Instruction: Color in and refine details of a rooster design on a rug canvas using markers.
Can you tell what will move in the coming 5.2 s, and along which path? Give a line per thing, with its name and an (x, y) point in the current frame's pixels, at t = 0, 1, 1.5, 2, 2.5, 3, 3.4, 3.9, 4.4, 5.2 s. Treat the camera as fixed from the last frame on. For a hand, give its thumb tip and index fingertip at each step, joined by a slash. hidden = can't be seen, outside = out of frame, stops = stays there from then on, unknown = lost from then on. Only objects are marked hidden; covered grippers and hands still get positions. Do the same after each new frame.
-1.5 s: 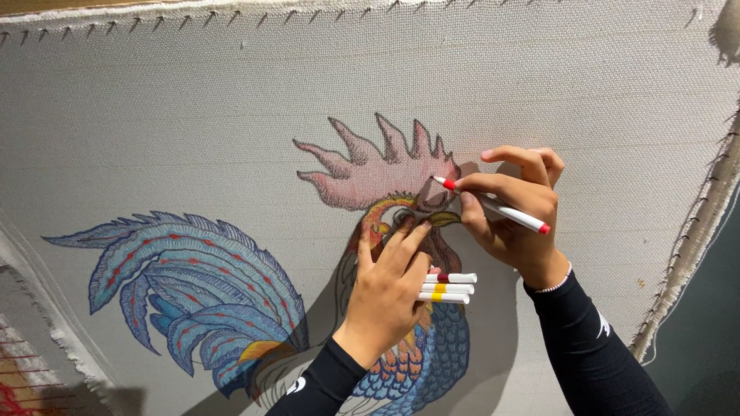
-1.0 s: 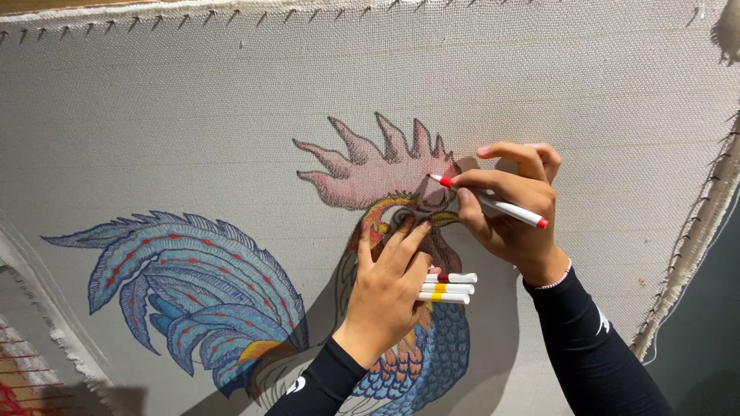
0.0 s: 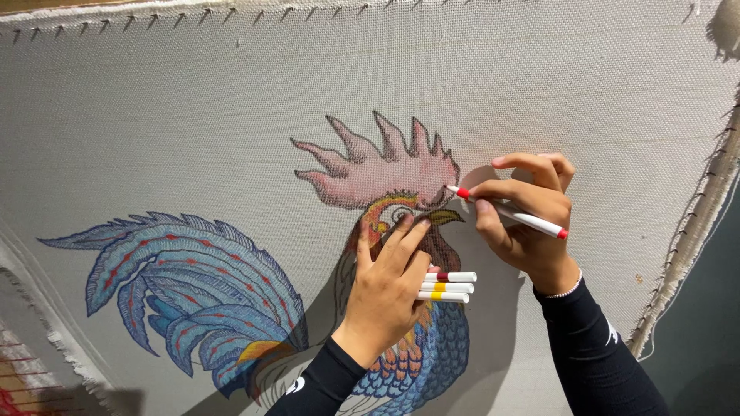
red marker: (509, 213) (497, 212) (492, 212) (490, 207) (510, 211) (517, 214) (504, 229) (462, 199) (465, 194) (469, 195)
maroon marker: (447, 277) (449, 279) (450, 281) (449, 281) (450, 282) (451, 281) (452, 283) (435, 284) (427, 282) (428, 281)
bunch of yellow-banded markers: (443, 292) (443, 294) (444, 296) (444, 296) (445, 297) (445, 296) (446, 298) (430, 300) (422, 299) (423, 298)
left hand: (430, 276)/(422, 264) (431, 282)/(424, 266) (435, 282)/(424, 269) (431, 287)/(424, 268) (428, 282)/(424, 270) (426, 286)/(423, 272) (435, 288)/(426, 272) (421, 283)/(415, 272) (413, 282)/(409, 273) (415, 286)/(408, 274)
right hand: (482, 202)/(476, 196) (469, 200)/(467, 192) (464, 200)/(461, 191) (461, 193)/(460, 185) (486, 196)/(481, 189) (494, 200)/(488, 196) (479, 217)/(474, 211) (434, 189)/(435, 178) (438, 187)/(435, 177) (444, 187)/(441, 177)

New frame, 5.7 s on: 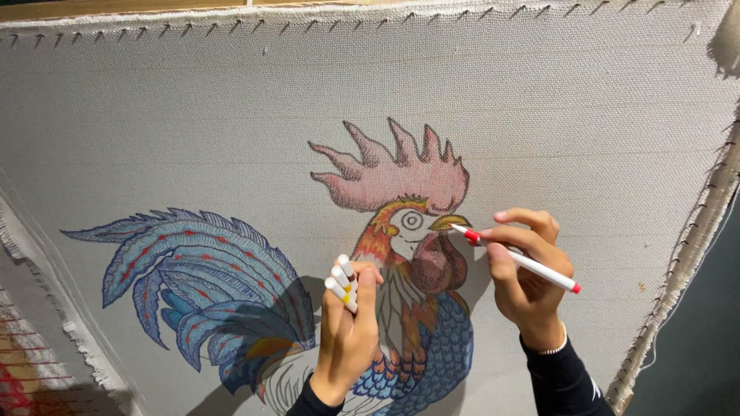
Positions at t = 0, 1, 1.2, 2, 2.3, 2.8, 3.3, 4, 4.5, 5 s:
red marker: (516, 258) (456, 301) (451, 304) (416, 304) (386, 293) (303, 274) (384, 292) (304, 273) (328, 273) (329, 275)
maroon marker: (348, 272) (364, 279) (367, 281) (371, 292) (373, 292) (423, 312) (402, 304) (431, 265) (443, 239) (429, 234)
bunch of yellow-banded markers: (343, 291) (361, 300) (365, 302) (367, 312) (370, 314) (294, 296) (373, 295) (292, 289) (333, 288) (337, 291)
left hand: (370, 273)/(377, 285) (376, 272)/(405, 268) (382, 276)/(407, 271) (386, 287)/(410, 269) (385, 289)/(413, 285) (308, 272)/(331, 279) (395, 290)/(406, 286) (317, 266)/(333, 268) (341, 273)/(343, 279) (344, 279)/(346, 278)
right hand: (494, 244)/(486, 236) (463, 306)/(454, 292) (454, 308)/(455, 290) (419, 316)/(418, 300) (408, 330)/(408, 299) (445, 350)/(429, 337) (406, 311)/(389, 301) (440, 253)/(425, 221) (411, 216)/(425, 203) (398, 229)/(406, 205)

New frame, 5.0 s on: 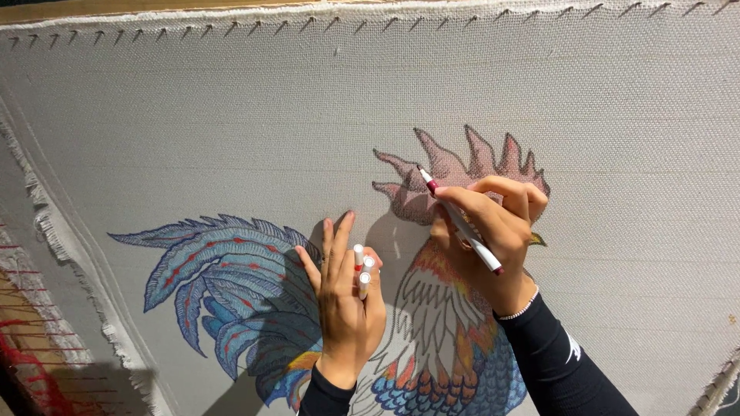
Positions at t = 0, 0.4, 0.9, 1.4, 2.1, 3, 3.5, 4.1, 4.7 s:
right hand: (430, 216)/(440, 192) (433, 214)/(443, 191) (431, 211)/(439, 190) (435, 214)/(442, 193) (441, 214)/(451, 194) (442, 216)/(452, 195) (443, 218)/(453, 198) stops

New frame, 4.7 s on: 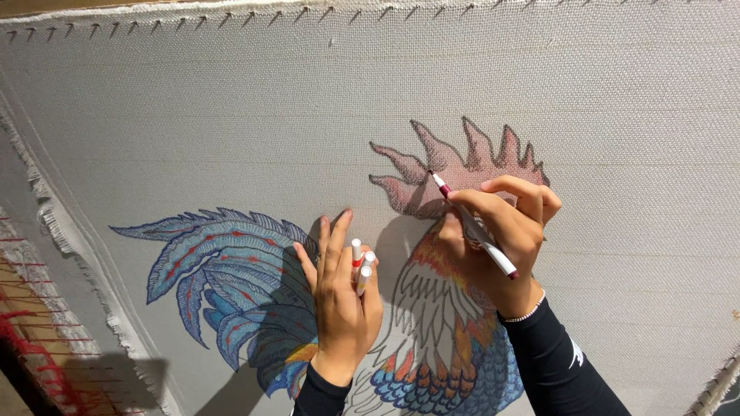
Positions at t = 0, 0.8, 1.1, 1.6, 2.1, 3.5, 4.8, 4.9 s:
maroon marker: (473, 224) (477, 228) (492, 228) (442, 237) (434, 229) (443, 232) stops
right hand: (445, 217)/(455, 198) (448, 224)/(458, 203) (467, 214)/(473, 199) (414, 232)/(422, 210) (407, 229)/(416, 203) (417, 229)/(427, 209) (416, 233)/(424, 214) (420, 234)/(429, 215)

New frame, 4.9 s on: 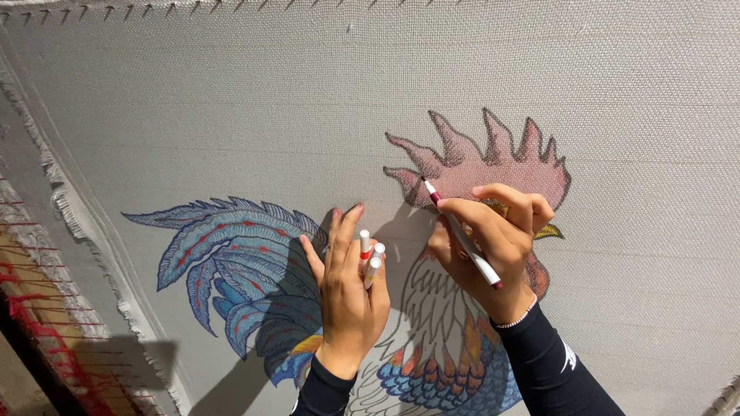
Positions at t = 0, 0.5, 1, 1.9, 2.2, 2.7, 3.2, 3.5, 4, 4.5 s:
maroon marker: (461, 233) (462, 235) (460, 234) (459, 233) (466, 234) (465, 234) (469, 237) (474, 235) (526, 227) (507, 221)
right hand: (433, 230)/(444, 211) (430, 234)/(445, 214) (429, 231)/(441, 211) (430, 229)/(441, 210) (432, 232)/(447, 211) (435, 230)/(447, 212) (441, 229)/(451, 213) (447, 227)/(456, 211) (501, 207)/(510, 196) (483, 207)/(490, 197)

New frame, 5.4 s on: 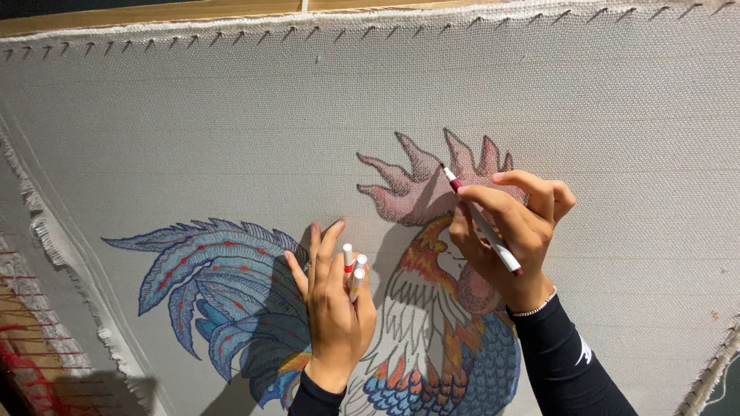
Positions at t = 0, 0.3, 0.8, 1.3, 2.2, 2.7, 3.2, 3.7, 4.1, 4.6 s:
maroon marker: (481, 220) (477, 216) (475, 213) (479, 219) (483, 226) (483, 231) (484, 236) (487, 236) (482, 235) (492, 237)
right hand: (456, 210)/(462, 196) (451, 209)/(460, 192) (447, 205)/(455, 189) (455, 208)/(461, 195) (457, 219)/(464, 204) (459, 221)/(463, 209) (460, 224)/(464, 213) (466, 225)/(469, 214) (457, 226)/(465, 213) (466, 226)/(472, 214)

